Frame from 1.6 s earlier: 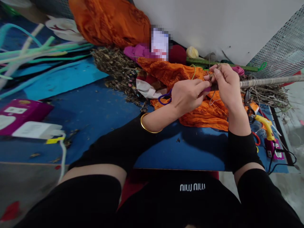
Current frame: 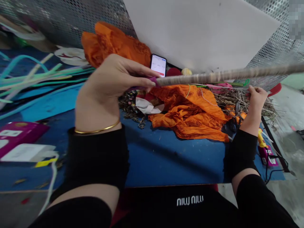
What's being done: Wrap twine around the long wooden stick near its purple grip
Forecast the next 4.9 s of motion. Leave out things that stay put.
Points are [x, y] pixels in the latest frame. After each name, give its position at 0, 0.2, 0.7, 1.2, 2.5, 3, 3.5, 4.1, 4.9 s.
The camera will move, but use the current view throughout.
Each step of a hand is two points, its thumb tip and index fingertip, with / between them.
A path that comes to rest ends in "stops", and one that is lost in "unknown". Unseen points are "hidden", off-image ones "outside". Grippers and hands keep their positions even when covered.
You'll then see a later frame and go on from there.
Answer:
long twine-wrapped stick with purple grip: [199, 79] [215, 67] [214, 60] [213, 67] [215, 70] [215, 74] [229, 86] [230, 97] [232, 102]
small bundle of tan twine: [248, 91] [240, 90] [210, 85] [206, 96] [202, 94] [202, 98] [205, 89] [205, 85] [207, 88]
left hand: [161, 82]/[162, 77] [185, 88]/[186, 82] [194, 87]/[193, 84] [196, 97]/[198, 91] [196, 93]/[195, 92] [193, 96]/[194, 93] [198, 103]/[197, 102] [196, 105]/[198, 101] [198, 105]/[202, 104]
right hand: [251, 83]/[252, 90] [237, 80]/[238, 80] [202, 90]/[201, 98] [210, 84]/[207, 95] [206, 88]/[200, 96] [201, 94]/[201, 103] [206, 87]/[204, 95] stops

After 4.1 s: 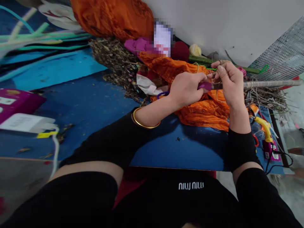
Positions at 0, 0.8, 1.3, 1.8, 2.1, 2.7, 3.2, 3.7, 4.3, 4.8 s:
long twine-wrapped stick with purple grip: [246, 84] [246, 91] [219, 67] [209, 67] [215, 62] [242, 24] [240, 37] [240, 51] [235, 50] [242, 65]
small bundle of tan twine: [219, 66] [220, 69] [271, 78] [280, 86] [265, 84] [209, 77] [221, 77] [212, 80] [224, 69] [225, 63]
left hand: [204, 90]/[207, 86] [207, 90]/[210, 90] [183, 64]/[190, 61] [162, 59]/[166, 55] [164, 62]/[172, 55] [200, 65]/[205, 59] [205, 79]/[208, 72] [206, 81]/[206, 70] [203, 77]/[202, 73] unknown
right hand: [219, 66]/[217, 78] [218, 67]/[216, 79] [278, 63]/[271, 73] [294, 70]/[284, 80] [274, 72]/[274, 82] [205, 72]/[206, 79] [232, 58]/[223, 80] [216, 71]/[211, 89] [218, 76]/[217, 90] [218, 71]/[216, 85]

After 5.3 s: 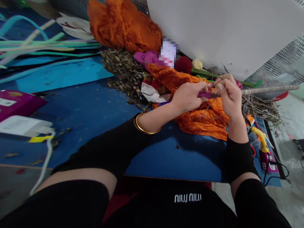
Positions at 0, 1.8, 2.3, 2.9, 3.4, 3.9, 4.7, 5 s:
long twine-wrapped stick with purple grip: [245, 92] hidden [208, 89] [244, 67] [241, 44] [238, 53] [241, 71] [246, 86]
small bundle of tan twine: [222, 79] [288, 101] hidden hidden [230, 79] [221, 91] [220, 81] [219, 80]
right hand: [218, 84]/[216, 95] outside/[295, 97] [268, 97]/[269, 102] [253, 83]/[255, 84] [221, 82]/[216, 94] [234, 76]/[226, 93] [222, 85]/[215, 95] [218, 82]/[212, 91]

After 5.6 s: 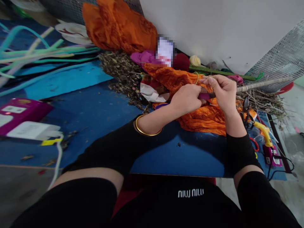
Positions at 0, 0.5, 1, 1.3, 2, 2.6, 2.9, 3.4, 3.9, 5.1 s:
long twine-wrapped stick with purple grip: [241, 89] [240, 94] [243, 94] [213, 82] [216, 59] [235, 27] [236, 40] [237, 51] [243, 64] [251, 58]
small bundle of tan twine: [209, 80] [213, 80] [215, 82] [255, 87] [235, 85] [212, 83] [227, 76] [225, 90] [220, 85] [227, 84]
left hand: [201, 101]/[203, 98] [201, 100]/[207, 87] [200, 96]/[204, 94] [181, 81]/[186, 76] [177, 75]/[174, 68] [203, 76]/[201, 74] [208, 82]/[207, 81] [213, 86]/[210, 72] [209, 91]/[210, 69] [215, 87]/[208, 94]
right hand: [207, 75]/[202, 83] [206, 77]/[207, 87] [211, 76]/[213, 85] [256, 72]/[255, 82] [261, 80]/[268, 84] [208, 81]/[206, 88] [243, 71]/[227, 87] [238, 69]/[228, 85] [218, 73]/[219, 74] [224, 71]/[223, 72]

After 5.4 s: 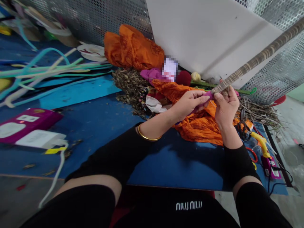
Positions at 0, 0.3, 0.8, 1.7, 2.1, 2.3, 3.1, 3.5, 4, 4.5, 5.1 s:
long twine-wrapped stick with purple grip: [238, 73] [236, 78] [230, 66] [238, 92] [242, 102] [240, 104] [241, 109] [224, 98] [214, 95] [204, 100] [212, 82]
small bundle of tan twine: [225, 96] [225, 97] [219, 100] [222, 94] [214, 95] [214, 92] [213, 95] [238, 95] [269, 102] [261, 106] [240, 102]
left hand: [215, 98]/[206, 104] [215, 99]/[212, 100] [206, 93]/[207, 90] unknown
right hand: [213, 90]/[218, 84] [212, 91]/[219, 85] [230, 87]/[219, 94] [217, 97]/[209, 99] [217, 94]/[208, 93] [215, 91]/[207, 91] [213, 91]/[209, 94] [229, 97]/[233, 105] [268, 94]/[269, 97] [259, 99]/[260, 107] [260, 93]/[264, 99]

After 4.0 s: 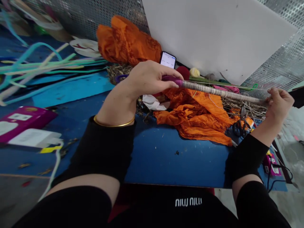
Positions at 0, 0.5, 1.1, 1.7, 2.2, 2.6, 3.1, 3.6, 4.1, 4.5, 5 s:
long twine-wrapped stick with purple grip: [214, 91] [203, 96] [212, 77] [228, 54] [230, 68] [231, 72] [237, 81] [246, 98] [246, 111] [246, 111] [219, 84]
small bundle of tan twine: [271, 99] [263, 102] [240, 98] [209, 93] [219, 98] [209, 97] [222, 87] [220, 85] [219, 88] [216, 90] [268, 97]
left hand: [179, 84]/[180, 81] [156, 81]/[159, 79] [171, 80]/[176, 75] [202, 84]/[201, 84] [207, 97]/[204, 95] [205, 96]/[204, 95] [202, 98]/[204, 98] [205, 103]/[205, 96] [206, 106]/[210, 101] [207, 105]/[210, 104] [186, 84]/[188, 79]
right hand: [270, 90]/[271, 93] [260, 95]/[262, 103] [261, 89]/[265, 95] [203, 93]/[202, 100] [226, 83]/[218, 96] [209, 94]/[203, 105] [216, 92]/[212, 101] [218, 89]/[210, 96] [218, 86]/[218, 97] [217, 85]/[218, 96] [269, 83]/[268, 92]

